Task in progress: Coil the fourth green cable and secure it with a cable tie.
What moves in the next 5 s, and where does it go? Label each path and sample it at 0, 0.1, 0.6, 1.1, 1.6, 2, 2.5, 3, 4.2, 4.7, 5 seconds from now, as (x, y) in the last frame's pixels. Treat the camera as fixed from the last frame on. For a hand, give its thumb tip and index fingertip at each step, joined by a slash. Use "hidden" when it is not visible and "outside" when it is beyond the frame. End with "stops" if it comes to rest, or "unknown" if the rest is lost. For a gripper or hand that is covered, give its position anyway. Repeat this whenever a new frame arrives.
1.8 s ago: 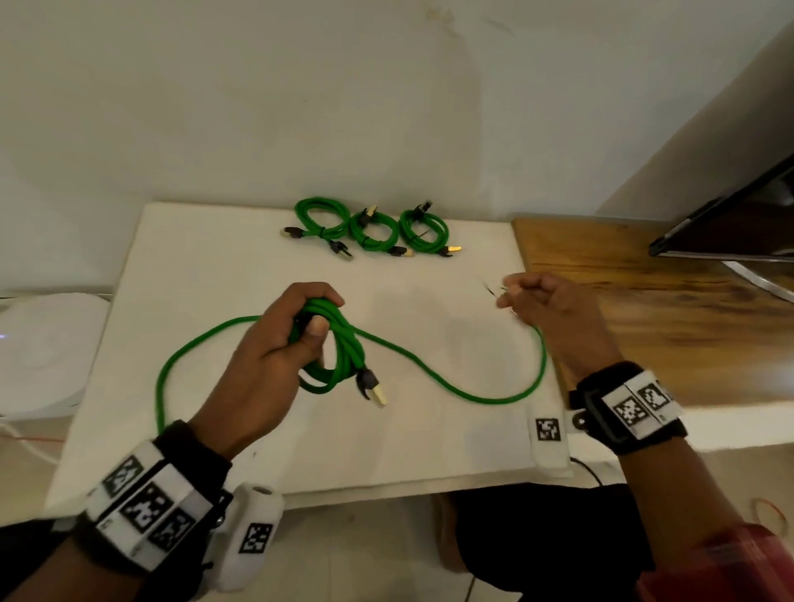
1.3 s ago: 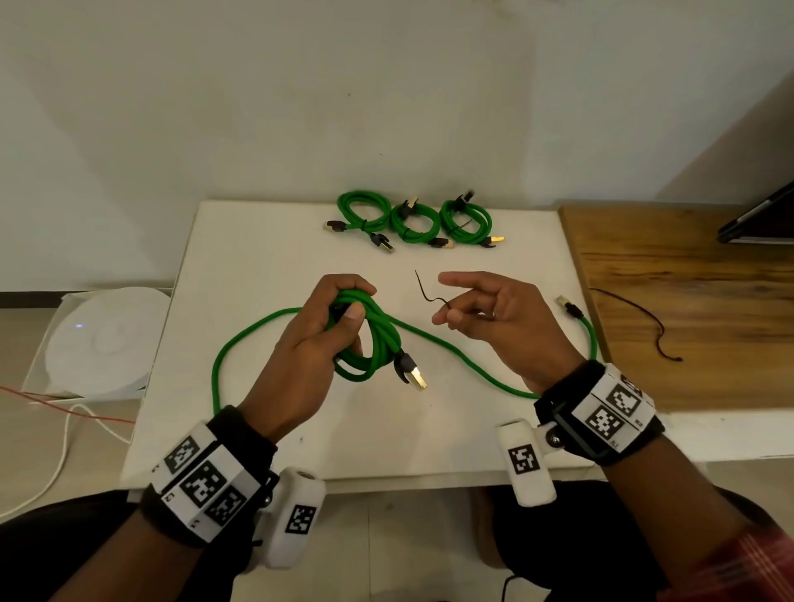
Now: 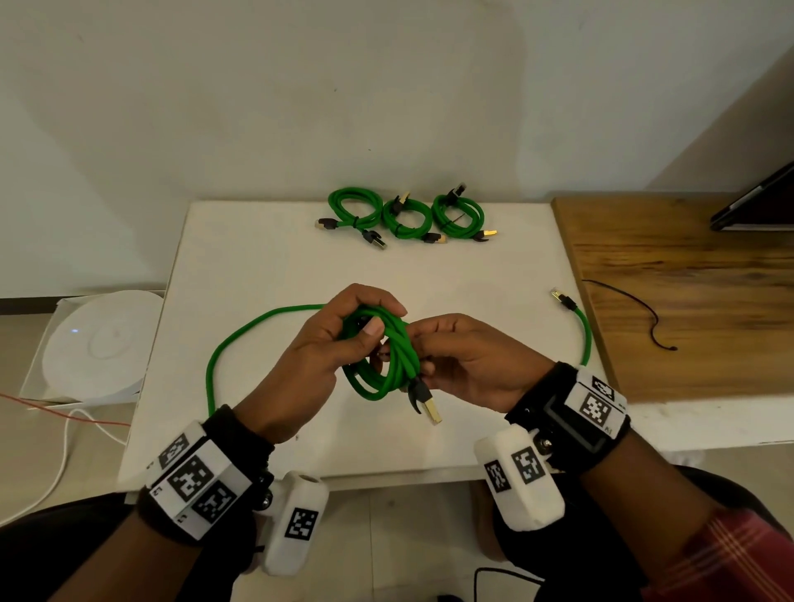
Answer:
green ethernet cable: (387, 353) (389, 353) (397, 353) (397, 353) (397, 354) (401, 354) (398, 361) (375, 349) (376, 346) (365, 335) (363, 338)
black twist tie: hidden hidden (395, 350) (393, 346) (394, 348) (395, 348) (399, 330) (404, 311) (400, 310) (385, 295) (384, 298)
left hand: (378, 321)/(401, 316) (372, 318)/(402, 315) (391, 361)/(408, 308) (403, 343)/(408, 310) (403, 348)/(411, 313) (396, 345)/(412, 314) (407, 339)/(407, 324) (392, 323)/(386, 313) (389, 322)/(385, 313) (374, 300)/(371, 297) (373, 306)/(370, 301)
right hand: (404, 349)/(384, 356) (404, 347)/(381, 355) (409, 338)/(385, 350) (412, 340)/(398, 352) (407, 341)/(384, 345) (410, 344)/(388, 339) (411, 347)/(398, 353) (401, 326)/(385, 344) (420, 287)/(410, 278) (410, 318)/(406, 291) (406, 323)/(405, 296)

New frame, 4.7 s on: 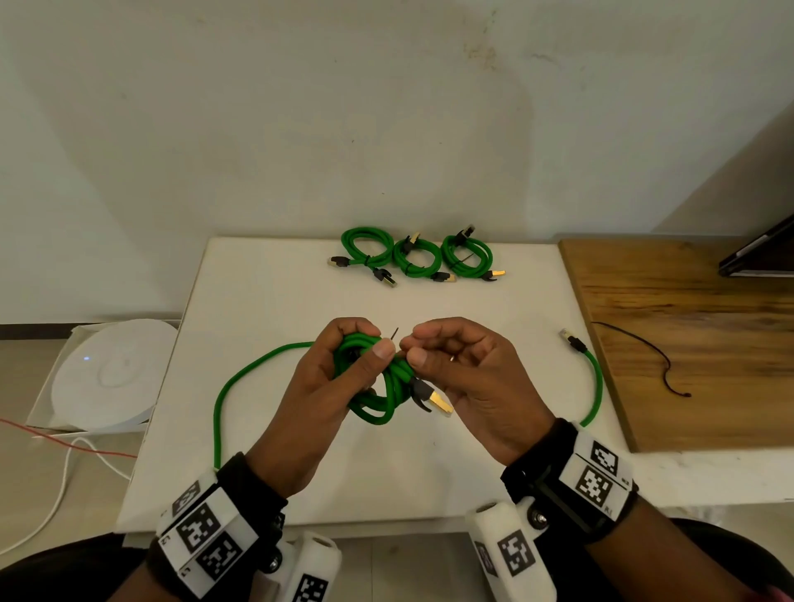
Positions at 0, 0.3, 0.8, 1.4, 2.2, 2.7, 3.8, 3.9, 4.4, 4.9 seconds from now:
green ethernet cable: (376, 380) (374, 383) (384, 385) (384, 387) (388, 393) (389, 400) (390, 408) (394, 407) (373, 408) (373, 397)
black twist tie: (396, 340) (395, 343) (407, 351) (407, 353) (415, 366) (413, 368) (415, 374) (421, 367) (408, 363) (395, 360)
left hand: (386, 346)/(382, 341) (384, 352)/(381, 345) (392, 366)/(390, 352) (395, 364)/(389, 352) (397, 371)/(397, 358) (399, 374)/(397, 366) (399, 368)/(410, 370) (396, 366)/(420, 365) (376, 366)/(395, 369) (371, 359)/(391, 359)
right hand: (420, 364)/(417, 336) (416, 369)/(416, 342) (423, 353)/(422, 333) (426, 355)/(427, 338) (425, 360)/(420, 331) (424, 362)/(415, 333) (429, 358)/(446, 340) (434, 353)/(460, 339) (394, 378)/(429, 381) (432, 340)/(421, 337)

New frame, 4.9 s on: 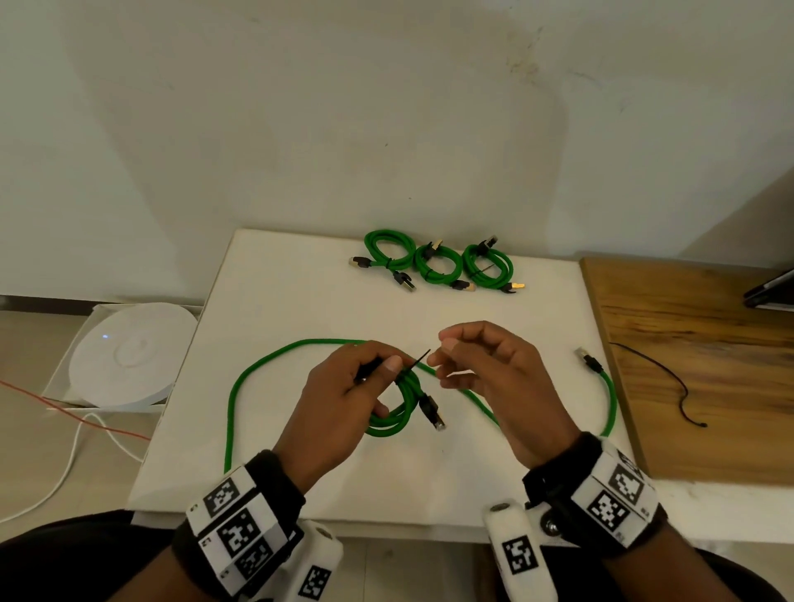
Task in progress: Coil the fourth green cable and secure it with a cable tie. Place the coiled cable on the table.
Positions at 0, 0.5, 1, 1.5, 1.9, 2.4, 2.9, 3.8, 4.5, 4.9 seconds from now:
green ethernet cable: (393, 398) (382, 399) (374, 388) (389, 373) (393, 381) (387, 380) (348, 298) (322, 253) stops
black twist tie: (414, 364) (411, 377) hidden hidden hidden (398, 387) hidden hidden (326, 259) (326, 259)
green ethernet cable: (329, 341) (329, 341) (329, 341) (329, 341) (329, 341) (329, 341) (329, 341) (329, 341) (329, 341) (406, 355)
left hand: (390, 361)/(410, 362) (399, 364)/(396, 356) (391, 352)/(389, 350) (387, 348)/(399, 342) (389, 358)/(402, 351) (387, 358)/(394, 347) (298, 295)/(292, 295) (313, 301)/(318, 322) (411, 371)/(402, 330) (402, 357)/(400, 364)
right hand: (452, 347)/(441, 343) (419, 369)/(421, 379) (399, 379)/(405, 388) (417, 381)/(426, 358) (409, 376)/(411, 376) (413, 383)/(418, 364) (341, 318)/(348, 310) (397, 335)/(401, 331) (473, 384)/(462, 365) (440, 367)/(432, 348)

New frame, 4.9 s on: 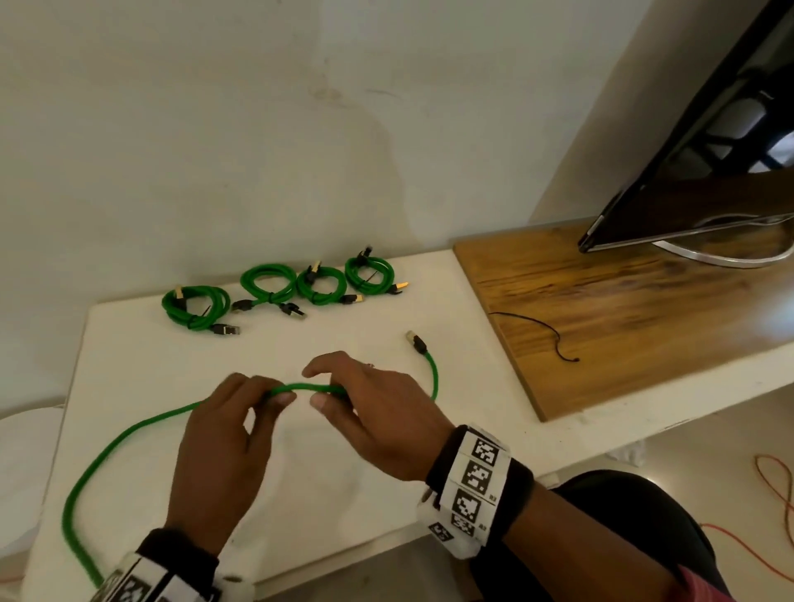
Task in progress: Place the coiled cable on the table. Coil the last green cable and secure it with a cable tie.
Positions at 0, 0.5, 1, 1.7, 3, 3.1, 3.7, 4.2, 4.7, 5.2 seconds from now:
green ethernet cable: (292, 387) (202, 333) (163, 346) (280, 389) (256, 380) (264, 386) (272, 382) (330, 378) (338, 390) (333, 400)
left hand: (287, 391)/(287, 398) (127, 350)/(128, 356) (126, 354)/(130, 366) (275, 384)/(281, 385) (246, 381)/(256, 390) (236, 375)/(244, 382) (248, 363)/(255, 371) (324, 410)/(350, 392) (320, 410)/(328, 409) (273, 387)/(270, 378)
right hand: (320, 390)/(312, 374) (385, 319)/(407, 348) (336, 412)/(398, 443) (446, 262)/(476, 312) (295, 398)/(270, 436) (307, 362)/(260, 445) (335, 332)/(312, 437) (362, 314)/(392, 354) (416, 296)/(404, 293) (346, 342)/(324, 333)

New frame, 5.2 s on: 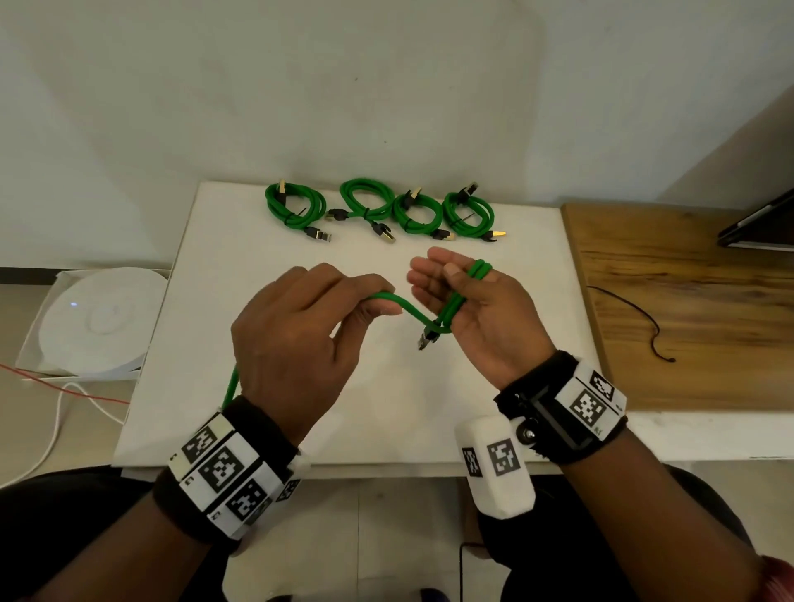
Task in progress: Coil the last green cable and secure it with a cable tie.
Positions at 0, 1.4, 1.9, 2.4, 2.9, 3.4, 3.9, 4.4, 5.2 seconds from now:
green ethernet cable: (434, 323) (415, 308) (428, 305) (444, 338) (459, 322) (447, 305) (415, 322) (408, 335) (418, 302)
left hand: (385, 293)/(379, 285) (382, 298)/(387, 329) (407, 371)/(410, 385) (414, 389)/(437, 388) (439, 374)/(430, 380) (427, 350)/(413, 341) (392, 320)/(402, 328) (366, 316)/(390, 310) (385, 329)/(418, 314)
right hand: (448, 272)/(428, 257) (448, 260)/(443, 341) (456, 265)/(485, 316) (487, 270)/(494, 301) (488, 263)/(481, 265) (432, 286)/(418, 270) (397, 343)/(385, 355) (419, 265)/(398, 350) (442, 264)/(468, 319)

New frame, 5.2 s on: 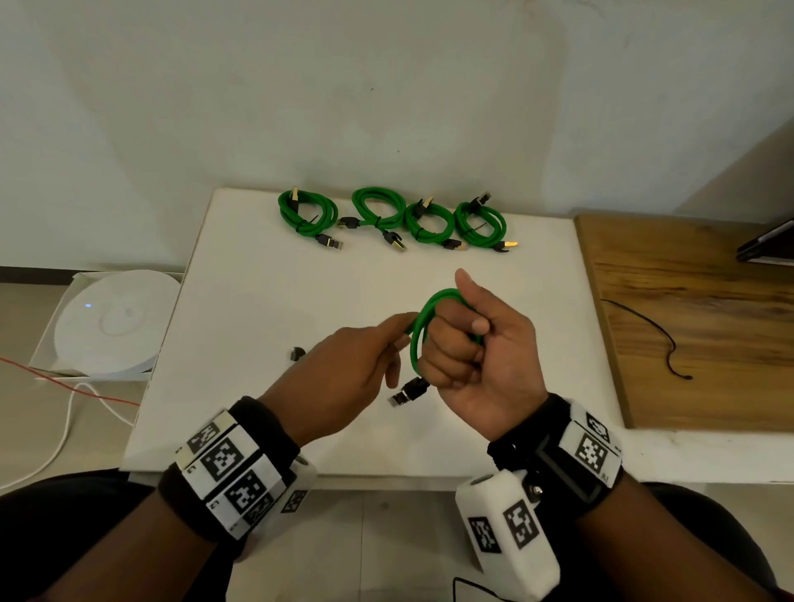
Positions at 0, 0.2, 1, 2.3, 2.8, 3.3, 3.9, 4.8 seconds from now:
green ethernet cable: (429, 314) (435, 320) (466, 325) (420, 324) (413, 328) (408, 324) (410, 341) (371, 330)
left hand: (395, 340)/(428, 325) (393, 360)/(440, 332) (439, 393)/(430, 400) (380, 326)/(386, 315) (391, 303)/(421, 293) (387, 302)/(417, 299) (406, 313)/(426, 311) (324, 258)/(378, 278)
right hand: (455, 276)/(480, 333) (479, 270)/(496, 323) (513, 265)/(503, 279) (392, 306)/(388, 344) (407, 328)/(405, 353) (387, 326)/(389, 352) (382, 348)/(378, 368) (387, 315)/(365, 313)

